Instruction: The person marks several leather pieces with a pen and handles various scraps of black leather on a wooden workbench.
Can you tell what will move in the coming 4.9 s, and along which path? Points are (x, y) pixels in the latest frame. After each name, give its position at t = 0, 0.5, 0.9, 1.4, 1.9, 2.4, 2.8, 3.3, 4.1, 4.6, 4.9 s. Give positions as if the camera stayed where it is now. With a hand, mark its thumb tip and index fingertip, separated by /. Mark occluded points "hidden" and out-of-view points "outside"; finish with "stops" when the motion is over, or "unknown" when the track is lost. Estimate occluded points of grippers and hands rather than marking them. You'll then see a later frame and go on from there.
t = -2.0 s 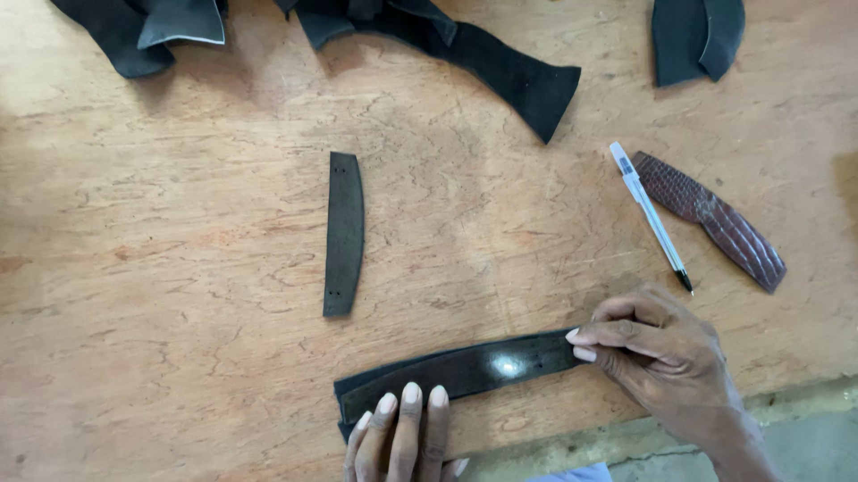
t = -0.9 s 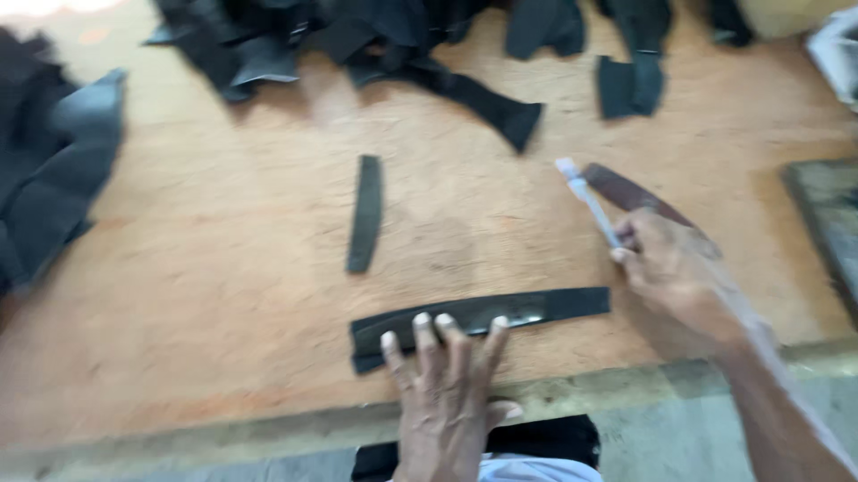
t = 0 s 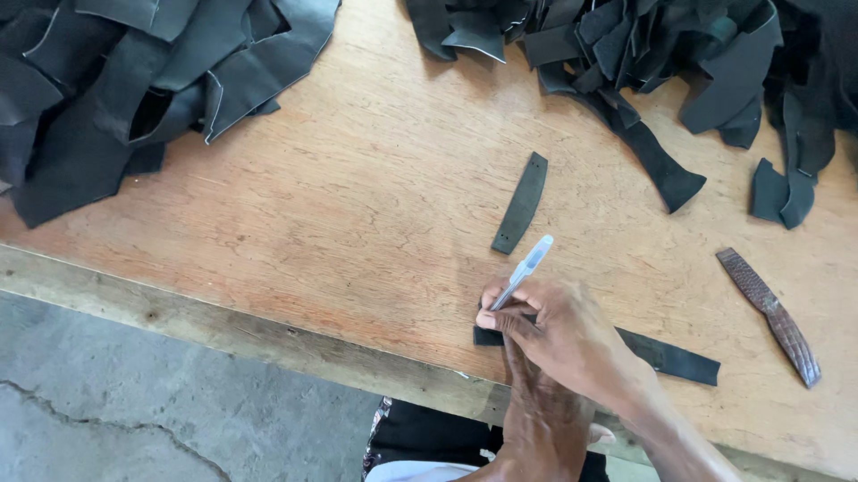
ballpoint pen: (516, 280) (508, 295) (545, 259) (542, 278) (605, 300) (710, 362) (722, 364) (663, 332) (729, 302) (737, 372) (739, 378)
left hand: (610, 451)/(587, 351) (606, 433)/(591, 359) (611, 440)/(606, 373) (603, 441)/(604, 372) (593, 447)/(615, 353) (600, 459)/(620, 358) (598, 462)/(618, 362) (610, 458)/(624, 359) (611, 453)/(630, 353) (599, 450)/(648, 358) (620, 374)/(661, 359)
right hand: (481, 326)/(483, 311) (483, 321)/(480, 310) (495, 301)/(491, 295) (503, 304)/(493, 292) (578, 314)/(568, 303) (673, 359)/(662, 341) (696, 364)/(678, 349) (641, 335)/(633, 326) (676, 316)/(662, 311) (707, 373)/(703, 365) (713, 385)/(709, 367)

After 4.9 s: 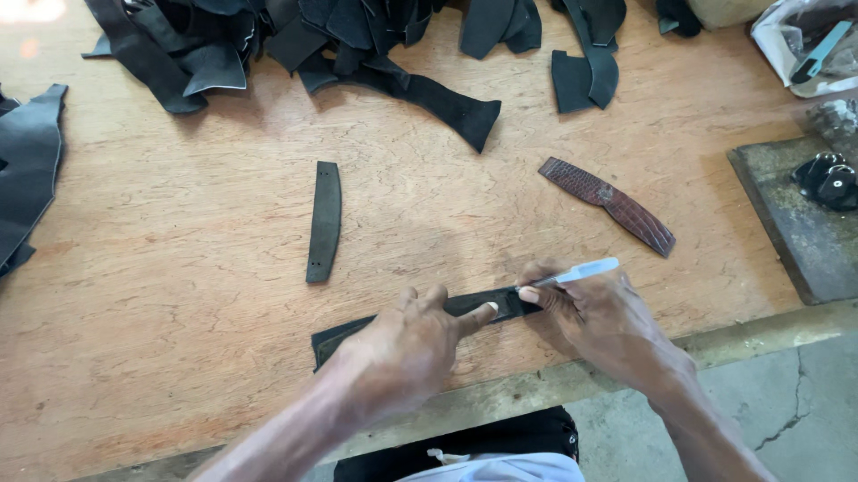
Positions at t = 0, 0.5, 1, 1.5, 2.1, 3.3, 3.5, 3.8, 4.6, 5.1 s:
ballpoint pen: (566, 276) (467, 398) (384, 375) (494, 360) (590, 319) (491, 355) (442, 361) (347, 378) (446, 294) (446, 281)
long dark curved template: (459, 315) (459, 315) (459, 315) (459, 315) (459, 315) (459, 315) (459, 315) (459, 315) (406, 324) (405, 321)
tapered black leather strip: (456, 307) (456, 307) (456, 307) (456, 307) (456, 307) (456, 307) (456, 307) (456, 307) (456, 307) (431, 326)
left hand: (446, 340)/(490, 297) (474, 322)/(467, 306) (500, 297)/(454, 301) (494, 296)/(450, 332) (494, 299)/(451, 306) (497, 286)/(468, 304) (498, 286)/(469, 311) (496, 290)/(483, 302) (265, 289)/(266, 298) (320, 395)/(291, 331)
right hand: (527, 307)/(525, 287) (419, 401)/(412, 383) (334, 387)/(331, 373) (445, 364)/(438, 345) (539, 329)/(534, 311) (470, 350)/(445, 332) (440, 355)/(396, 336) (355, 375)/(339, 367) (452, 320)/(453, 282) (440, 312)/(448, 280)

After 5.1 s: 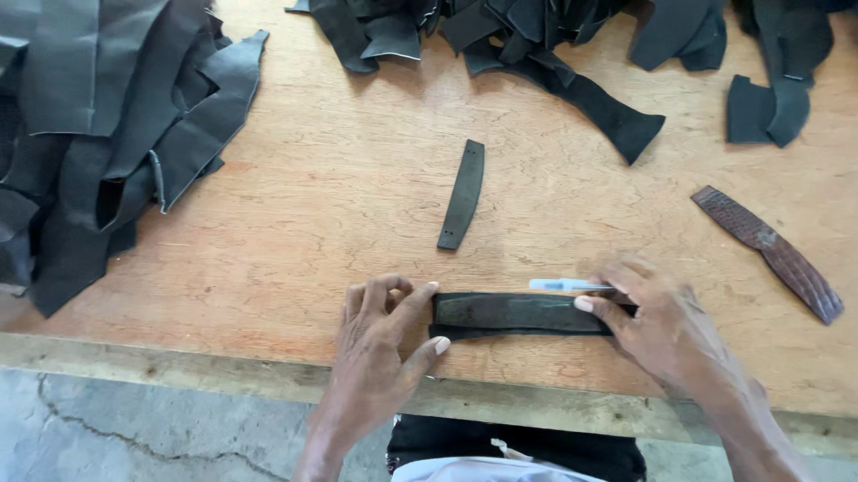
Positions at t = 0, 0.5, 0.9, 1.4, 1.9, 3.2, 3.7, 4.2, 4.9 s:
ballpoint pen: (590, 285) (650, 254) (712, 311) (747, 296) (721, 292) (722, 291) (726, 276) (731, 257) (706, 248)
long dark curved template: (530, 312) (606, 245) (613, 234) stops
tapered black leather strip: (556, 325) (575, 318) (574, 315) (587, 315) (585, 317) hidden hidden hidden hidden
long narrow black leather strip: hidden hidden hidden hidden hidden hidden hidden outside (554, 196)
left hand: (447, 352)/(433, 287) (450, 346)/(442, 286) (449, 333)/(450, 277) (459, 327)/(453, 274) (446, 320)/(440, 265) outside outside outside (525, 195)/(541, 179)
right hand: (577, 313)/(590, 285) (636, 292)/(663, 255) (679, 329)/(696, 316) (704, 327)/(710, 324) (686, 318)/(689, 320) (687, 298)/(693, 294) unknown

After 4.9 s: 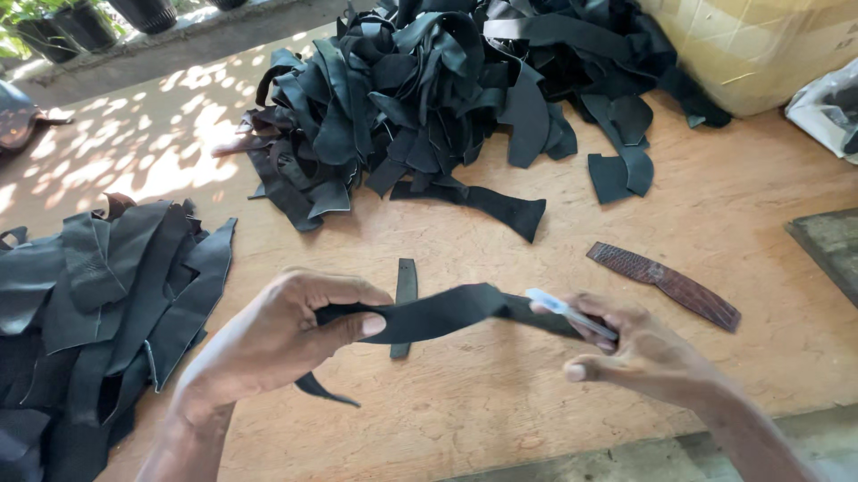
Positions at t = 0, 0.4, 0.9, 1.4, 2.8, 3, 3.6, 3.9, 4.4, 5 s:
ballpoint pen: (576, 316) (520, 358) (488, 328) (623, 362) (570, 315) (570, 313) (625, 349) (617, 342) (647, 351) (652, 351)
long dark curved template: (536, 316) (536, 316) (536, 316) (536, 316) (516, 325) (517, 325) (566, 399) (557, 396) (564, 400) (571, 394)
long narrow black leather strip: (436, 313) (427, 386) (443, 370) (476, 402) (472, 420) (470, 424) (461, 419) (459, 417) (462, 419) (477, 410)
left hand: (383, 329)/(399, 312) (367, 354)/(379, 333) (378, 381)/(390, 363) (331, 421)/(342, 405) outside/(617, 405) outside/(619, 413) outside/(539, 477) (482, 432)/(468, 398) (490, 430)/(480, 402) (477, 429)/(472, 398)
right hand: (559, 363)/(559, 308) (522, 415)/(524, 392) (475, 408)/(461, 357) (610, 410)/(635, 397) (566, 357)/(588, 331) (569, 357)/(590, 344) (623, 382)/(635, 379) (613, 386)/(634, 370) (645, 382)/(640, 366) (652, 383)/(642, 367)

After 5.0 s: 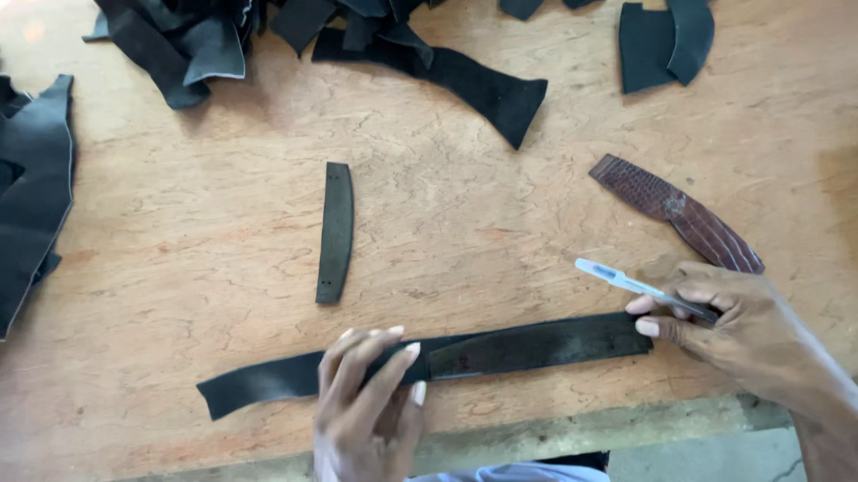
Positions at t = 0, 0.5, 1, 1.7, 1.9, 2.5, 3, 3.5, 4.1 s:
ballpoint pen: (649, 292) (645, 295) (657, 280) (640, 291) (639, 294) (655, 278) (625, 218) (383, 381) outside
long dark curved template: (540, 348) (539, 350) (540, 348) (537, 347) (535, 350) (552, 337) (545, 229) (496, 291) (496, 291)
long narrow black leather strip: (422, 359) (414, 361) (414, 361) (414, 361) (414, 361) (414, 361) (440, 336) (323, 383) outside
left hand: (419, 388)/(415, 356) (591, 446)/(563, 371) (581, 434)/(562, 371) (578, 430)/(563, 368) (568, 427)/(558, 368) (561, 420)/(553, 373) (566, 412)/(566, 387) (501, 313)/(495, 285) (436, 279)/(422, 256)
right hand: (638, 331)/(631, 308) (641, 333)/(636, 313) (652, 322)/(643, 309) (647, 328)/(648, 312) (641, 329)/(642, 310) (647, 316)/(647, 297) (586, 274)/(611, 245) (429, 364)/(394, 330) outside

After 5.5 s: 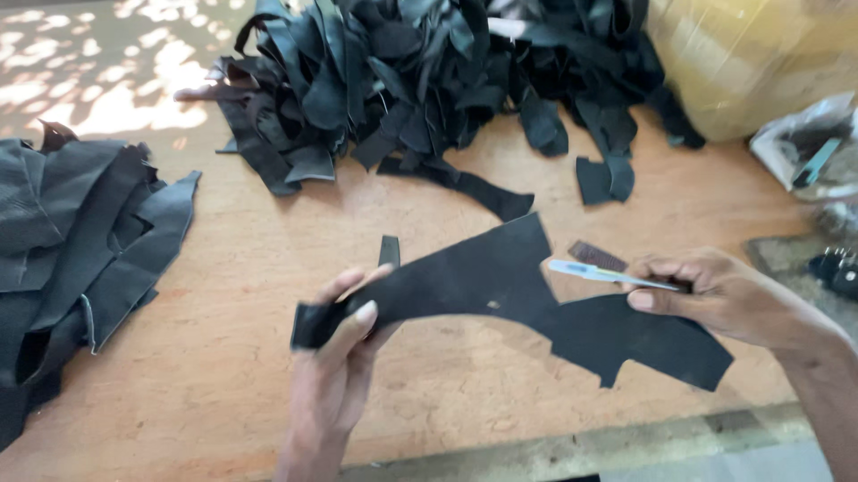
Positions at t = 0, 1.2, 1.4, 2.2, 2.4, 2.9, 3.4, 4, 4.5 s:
ballpoint pen: (619, 277) (610, 293) (596, 288) (587, 271) (584, 272) (582, 271) (590, 269) (613, 279) (613, 279)
wide irregular black leather scrap: (503, 284) (426, 362) (429, 358) (438, 359) (431, 355) (428, 365) (423, 366) (468, 366) (454, 368)
brown crocodile-pattern template: (603, 258) (603, 258) (603, 258) (603, 258) (603, 258) (603, 258) (603, 258) (638, 259) (638, 260)
left hand: (368, 320)/(358, 283) (424, 398)/(417, 371) (421, 398)/(417, 379) (528, 454)/(510, 387) (410, 393)/(374, 334) (478, 438)/(438, 370) (475, 424)/(430, 349) (440, 389)/(430, 344) (402, 425)/(368, 370)
right hand: (625, 303)/(632, 301) (597, 333)/(637, 338) (595, 313)/(631, 322) (601, 289)/(609, 276) (599, 289)/(608, 276) (602, 290)/(610, 277) (611, 286)/(618, 277) (661, 283)/(680, 269) (658, 284)/(668, 285)

